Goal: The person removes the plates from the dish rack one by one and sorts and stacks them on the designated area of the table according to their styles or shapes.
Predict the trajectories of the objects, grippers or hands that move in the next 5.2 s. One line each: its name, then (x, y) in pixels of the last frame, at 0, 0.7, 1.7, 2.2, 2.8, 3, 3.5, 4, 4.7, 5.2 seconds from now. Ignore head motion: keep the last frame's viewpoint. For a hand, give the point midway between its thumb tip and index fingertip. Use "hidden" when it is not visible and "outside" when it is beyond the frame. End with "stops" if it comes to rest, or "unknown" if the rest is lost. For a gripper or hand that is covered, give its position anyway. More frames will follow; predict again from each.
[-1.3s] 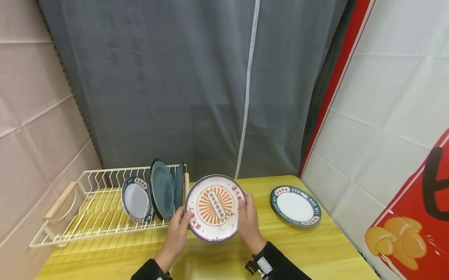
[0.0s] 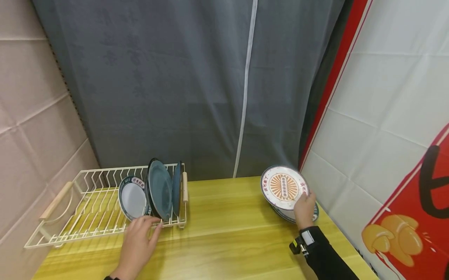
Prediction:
white plate with orange sunburst pattern: (285, 187) (296, 203) stops
left hand: (160, 226) (154, 231) (154, 231) (155, 231) (155, 231) (155, 231) (152, 227) (131, 200) (120, 194) (117, 198)
right hand: (313, 193) (323, 211) (317, 204) (291, 193) (239, 196) (216, 205) (190, 223) (184, 228) (183, 230) (183, 233)

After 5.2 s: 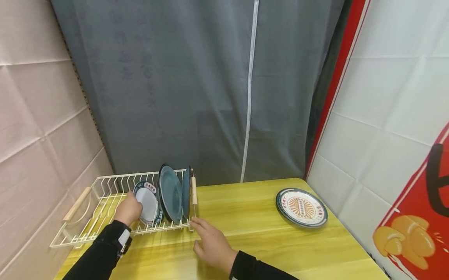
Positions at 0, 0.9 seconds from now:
small white plate with teal lettered rim: (147, 204) (123, 165)
left hand: (131, 201) (101, 175)

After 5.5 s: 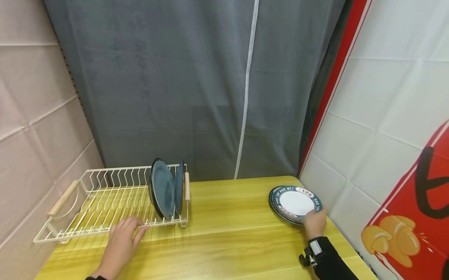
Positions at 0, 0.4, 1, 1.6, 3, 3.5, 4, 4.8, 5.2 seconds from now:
cream plate with black striped rim: (152, 189) (152, 189) (152, 189) (152, 189) (154, 189) (150, 189) (139, 174) (124, 151) (148, 162)
left hand: (145, 230) (145, 230) (144, 230) (144, 228) (150, 180) (142, 178) (116, 167) (85, 165) (107, 175)
right hand: (325, 212) (321, 215) (325, 212) (303, 198) (187, 227) (184, 233) (183, 233) (184, 233) (198, 217)

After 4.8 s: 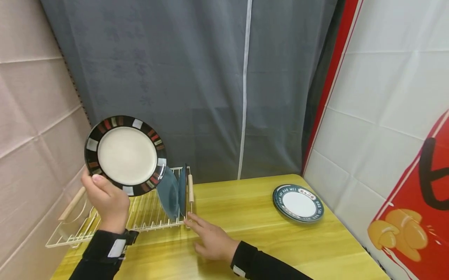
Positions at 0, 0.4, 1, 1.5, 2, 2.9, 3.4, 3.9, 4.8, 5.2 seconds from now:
cream plate with black striped rim: (126, 156) (150, 167) (193, 189) (211, 198) (222, 195) (240, 198) (240, 207) (238, 209) stops
left hand: (91, 170) (112, 179) (157, 193) (176, 199) (185, 199) (166, 221) (167, 225) (167, 227) (166, 227) (161, 216)
right hand: (190, 234) (203, 218) (228, 185) (243, 188) (256, 188) (270, 197) (268, 204) (266, 208) (271, 210) (262, 201)

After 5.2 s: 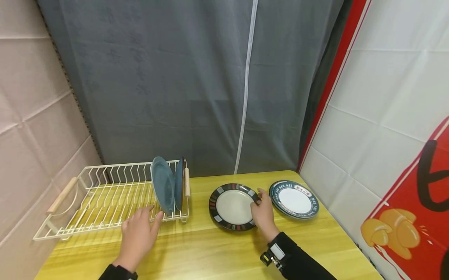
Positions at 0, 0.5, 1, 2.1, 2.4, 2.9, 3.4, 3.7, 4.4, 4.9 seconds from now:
plain light blue plate: (163, 186) (163, 186) (164, 186) (153, 173) (141, 164) (146, 173) (170, 186) (191, 196) (214, 202) (239, 195)
left hand: (157, 211) (150, 180) (152, 177) (135, 171) (116, 168) (114, 181) (140, 192) (161, 198) (184, 204) (164, 213)
right hand: (259, 198) (229, 194) (195, 215) (186, 230) (187, 230) (190, 228) (218, 192) (227, 188) (244, 191) (268, 193)

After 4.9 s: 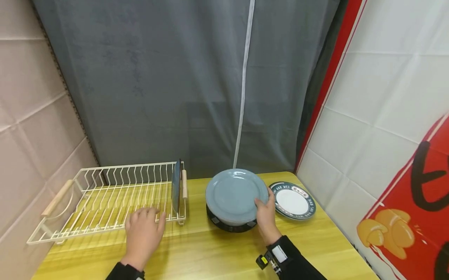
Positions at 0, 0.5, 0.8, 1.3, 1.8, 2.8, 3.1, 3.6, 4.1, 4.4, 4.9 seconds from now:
plain light blue plate: (237, 196) (236, 204) (235, 205) stops
dark blue plate with white flowers: (177, 187) (177, 187) (177, 187) (177, 187) (177, 187) (177, 187) (177, 187) (175, 185) (179, 193) (174, 196) (166, 183)
left hand: (161, 215) (159, 218) (159, 217) (158, 217) (158, 218) (169, 189) (175, 180) (174, 179) (166, 181) (152, 181) (124, 172)
right hand: (265, 194) (263, 201) (262, 204) (261, 204) (256, 200) (207, 215) (189, 227) (186, 228) (186, 232) stops

